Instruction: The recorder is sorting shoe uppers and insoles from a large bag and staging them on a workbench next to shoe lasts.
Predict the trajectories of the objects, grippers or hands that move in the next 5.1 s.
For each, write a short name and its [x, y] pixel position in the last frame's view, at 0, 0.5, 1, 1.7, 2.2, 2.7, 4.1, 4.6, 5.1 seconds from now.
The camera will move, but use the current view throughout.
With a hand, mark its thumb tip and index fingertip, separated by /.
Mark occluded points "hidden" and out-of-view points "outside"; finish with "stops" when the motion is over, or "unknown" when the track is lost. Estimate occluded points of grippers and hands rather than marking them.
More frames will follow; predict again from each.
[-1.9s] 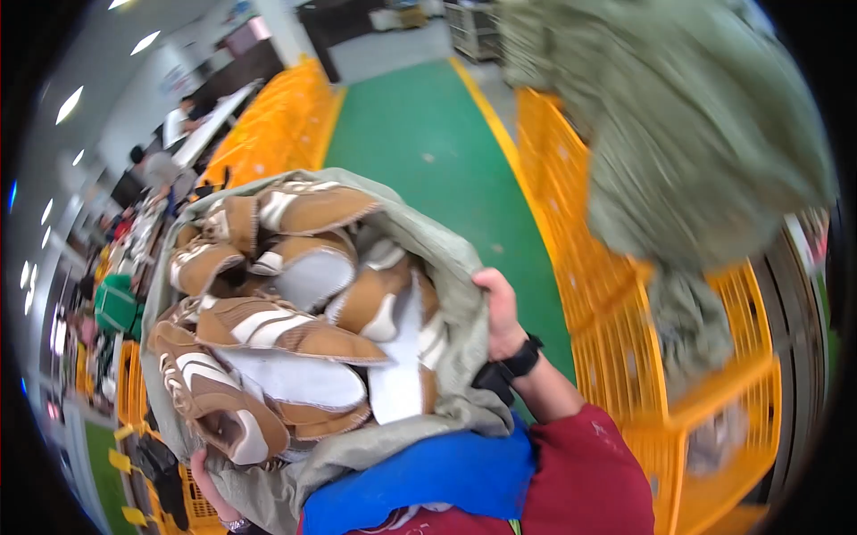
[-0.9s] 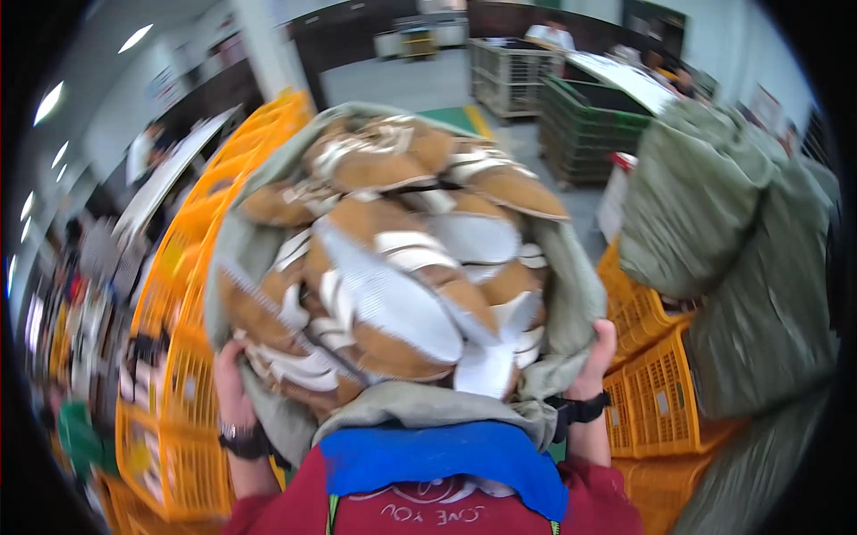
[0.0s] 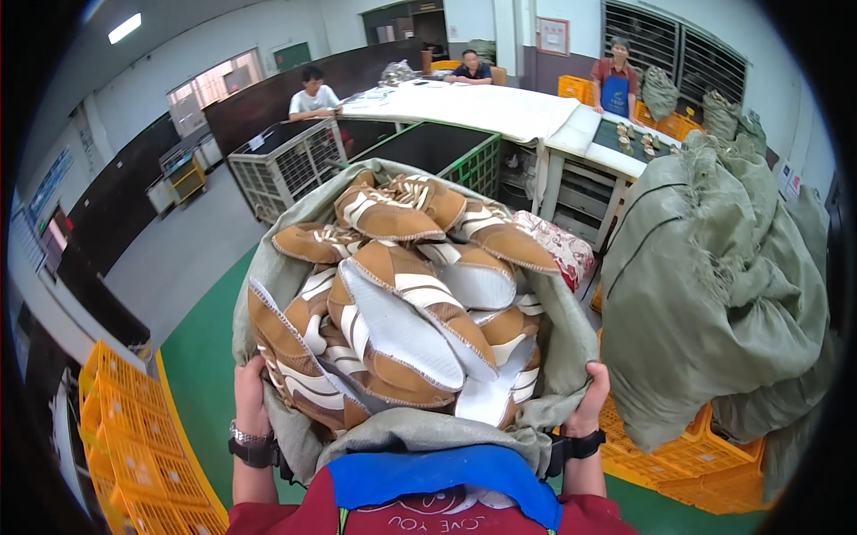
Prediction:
open green sack of shoe uppers: [412, 314] [457, 158] [508, 122] [561, 115] [557, 114] [557, 113] [611, 82] [666, 157] [662, 149]
brown shoe upper with white stripes: [297, 361] [392, 150] [479, 104] [542, 96] [537, 90] [536, 90] [604, 80] [659, 138] [655, 132]
brown shoe upper with white stripes: hidden hidden hidden [556, 107] [553, 108] [554, 108] [613, 84] [675, 154] [668, 144]
left hand: [263, 366]/[270, 351] [378, 148]/[386, 140] [471, 96]/[477, 95] [540, 97]/[544, 100] [536, 94]/[542, 97] [536, 93]/[543, 96] [618, 94]/[621, 95] [660, 146]/[659, 150] [650, 136]/[654, 131]
right hand: [589, 368]/[569, 346] [558, 233]/[556, 222] [559, 185]/[563, 183] [571, 130]/[577, 136] [559, 130]/[567, 134] [561, 132]/[569, 135] [607, 77]/[619, 77] [690, 169]/[692, 173] [680, 165]/[687, 171]

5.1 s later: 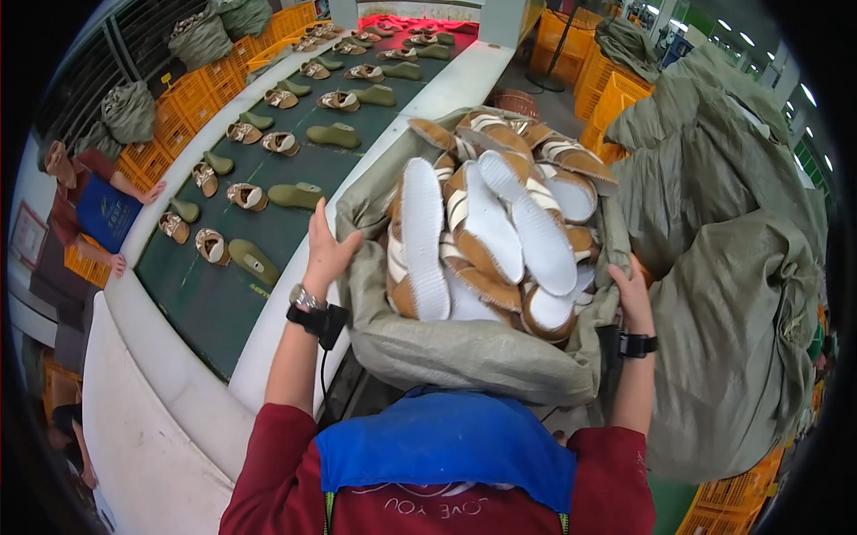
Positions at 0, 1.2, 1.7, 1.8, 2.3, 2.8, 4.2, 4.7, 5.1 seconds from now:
open green sack of shoe uppers: [485, 254] [446, 281] stops
brown shoe upper with white stripes: [418, 241] [318, 274] [280, 321] [272, 329] [220, 372] stops
brown shoe upper with white stripes: [482, 225] [455, 239] [457, 223] [445, 232] [312, 347] [230, 338] [268, 372] [232, 385] [232, 353]
brown shoe upper with white stripes: hidden [444, 301] [444, 301] [444, 301] [435, 304] [426, 306] [286, 326] [283, 335] [283, 335]
brown shoe upper with white stripes: [529, 221] [489, 238] [489, 238] [489, 238] [489, 238] [489, 238] [489, 238] [489, 238] [493, 211]
left hand: [358, 236]/[330, 207] [322, 315]/[316, 283] [276, 329]/[282, 322] [270, 339]/[263, 327] [278, 339]/[309, 333] [207, 342]/[223, 327] [256, 378]/[269, 363] [218, 396]/[229, 378] [212, 367]/[217, 345]
right hand: [614, 266]/[617, 249] [365, 326]/[370, 294] [485, 264]/[497, 259] [489, 235]/[497, 233] [329, 241]/[331, 256] [465, 373]/[455, 331] [308, 351]/[310, 326] [332, 358]/[334, 338] [525, 233]/[533, 202]

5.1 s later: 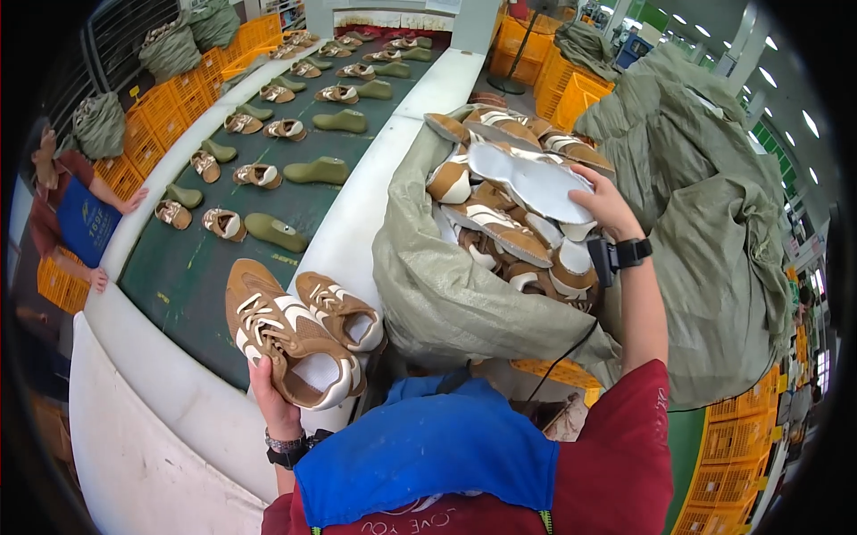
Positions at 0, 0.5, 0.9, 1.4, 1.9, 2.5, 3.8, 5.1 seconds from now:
brown shoe upper with white stripes: [289, 334] [270, 338] [283, 321] [300, 301] [352, 233] [339, 330] [257, 315] [280, 292]
brown shoe upper with white stripes: [533, 181] [462, 196] [270, 310] [229, 283] [378, 309] [312, 301] hidden [257, 304]
brown shoe upper with white stripes: [551, 180] [551, 180] [551, 180] [551, 180] [551, 180] [536, 179] [365, 390] [237, 323]
left hand: [261, 356]/[259, 331] [253, 356]/[239, 333] [300, 356]/[264, 344] [266, 316]/[247, 296] [319, 309]/[345, 287] [286, 318]/[300, 296] [301, 330]/[295, 319] [232, 335]/[227, 320]
right hand: [574, 191]/[573, 169] [492, 116]/[482, 119] [252, 249]/[242, 244] [260, 249]/[262, 205] [408, 312]/[393, 243] [561, 196]/[572, 180] [450, 374]/[445, 328] [531, 138]/[525, 126]

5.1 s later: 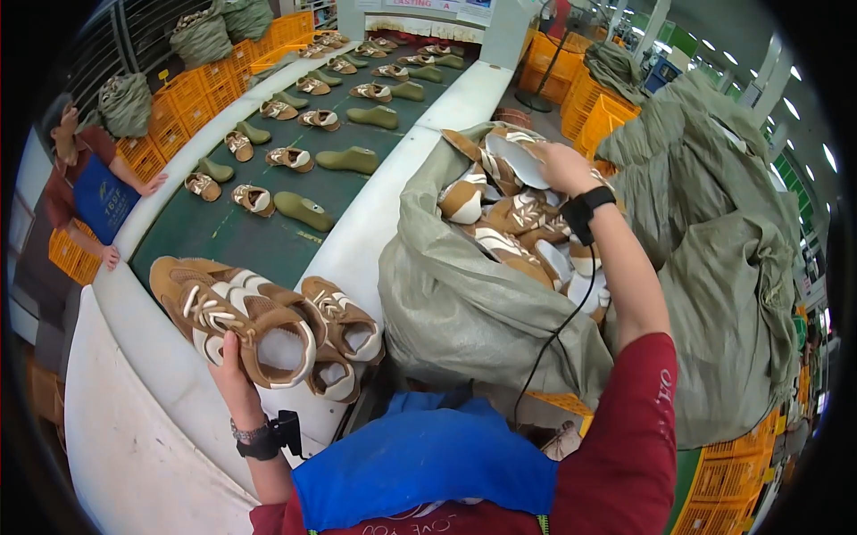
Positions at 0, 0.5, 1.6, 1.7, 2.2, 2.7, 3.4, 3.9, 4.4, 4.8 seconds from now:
brown shoe upper with white stripes: [274, 301] [257, 308] [184, 403] [175, 416] [133, 409] [128, 337] [116, 307] [116, 307] hidden hidden
brown shoe upper with white stripes: [254, 308] [240, 321] [186, 406] [182, 418] [157, 390] [121, 344] [129, 323] [129, 323] hidden hidden
brown shoe upper with white stripes: [234, 324] [227, 335] [181, 421] [180, 432] [160, 444] [102, 344] [140, 343] [140, 343] hidden hidden
brown shoe upper with white stripes: [516, 160] [547, 124] [317, 245] [293, 283] [329, 327] stops
brown shoe upper with white stripes: hidden hidden hidden hidden hidden hidden [587, 182] [496, 238] [329, 269] [315, 301]
left hand: [228, 335]/[225, 320] [228, 349]/[221, 336] [186, 431]/[178, 417] [189, 443]/[181, 429] [170, 417]/[161, 410] [126, 339]/[122, 334] [184, 331]/[179, 311] [442, 290]/[471, 234] [322, 306]/[323, 270] [290, 335]/[301, 300]
right hand: [539, 164]/[534, 151] [591, 102]/[589, 92] [350, 313]/[318, 284] [318, 333]/[295, 314] [341, 367]/[317, 340] [538, 291]/[545, 279] [614, 191]/[619, 189] [600, 210]/[575, 228] [519, 301]/[522, 262] [544, 276]/[543, 260]

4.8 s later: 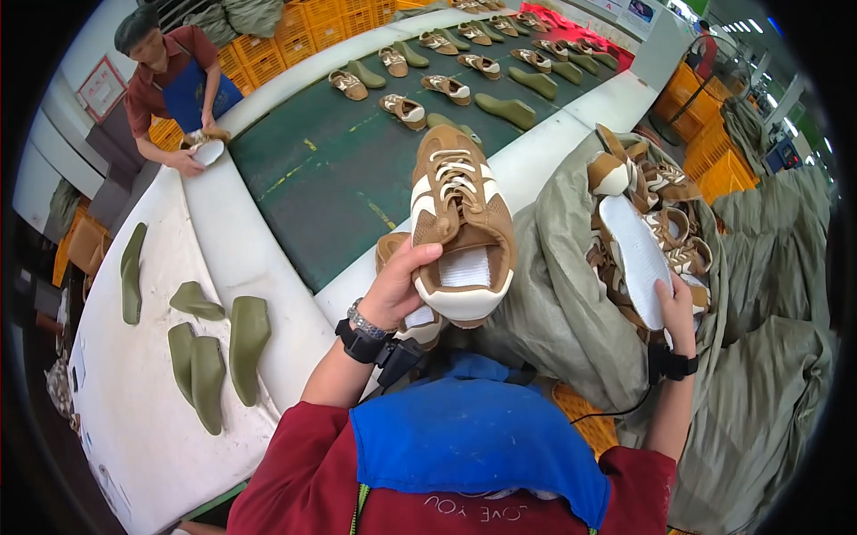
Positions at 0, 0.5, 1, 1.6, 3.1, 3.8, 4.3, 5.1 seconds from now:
brown shoe upper with white stripes: [459, 225] [424, 245] [360, 296] [373, 326] stops
brown shoe upper with white stripes: [635, 261] [616, 260] [625, 275] [568, 287] [394, 276] [419, 305] stops
brown shoe upper with white stripes: hidden hidden [627, 160] [627, 160] [627, 160] [619, 171] [632, 199] [486, 256]
left hand: [439, 246]/[452, 217] [396, 255]/[416, 238] [362, 315]/[341, 325] [516, 293]/[535, 270] [368, 291]/[342, 275] [383, 320]/[361, 296] [361, 364]/[334, 349] [408, 398]/[377, 377]
right hand: [658, 286]/[660, 271] [607, 275]/[618, 240] [647, 316]/[655, 304] [663, 303]/[638, 290] [429, 315]/[422, 307] [630, 193]/[634, 191] [593, 244]/[597, 219] [493, 265]/[481, 259]

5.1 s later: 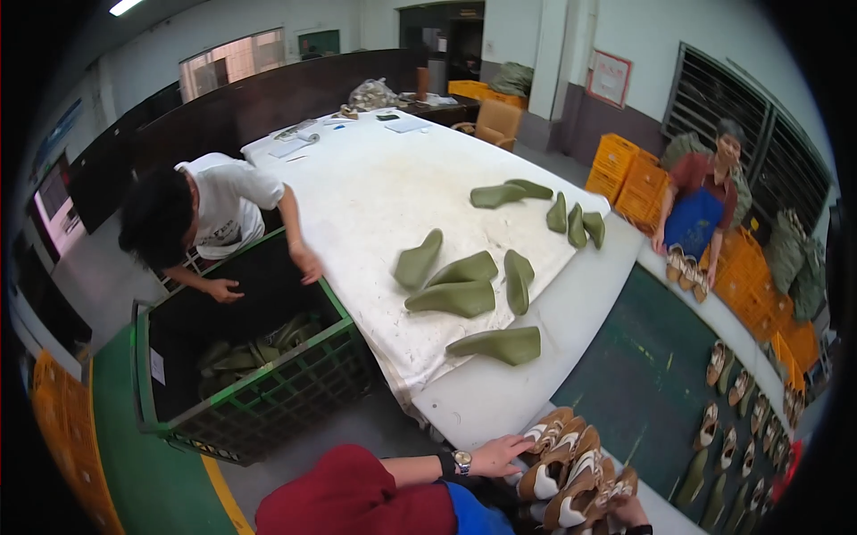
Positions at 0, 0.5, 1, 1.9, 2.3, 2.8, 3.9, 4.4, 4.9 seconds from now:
brown shoe upper with white stripes: [624, 487] [659, 449] [659, 449] [659, 449] [659, 449] [659, 449] [659, 449] [679, 442] [706, 428]
brown shoe upper with white stripes: hidden hidden outside [670, 513] [660, 447] [672, 442] [633, 460] [565, 471] [565, 471]
brown shoe upper with white stripes: hidden hidden hidden hidden hidden [678, 499] [668, 490] [669, 494] outside
left hand: [518, 464]/[535, 437] [577, 410]/[591, 391] [633, 494]/[651, 491] [660, 509]/[664, 505] [661, 429]/[661, 453] [653, 464]/[667, 458] [622, 465]/[637, 459] [663, 460]/[680, 452] [699, 441]/[711, 435]
right hand: [625, 493]/[626, 483] [691, 500]/[701, 489] outside outside unknown

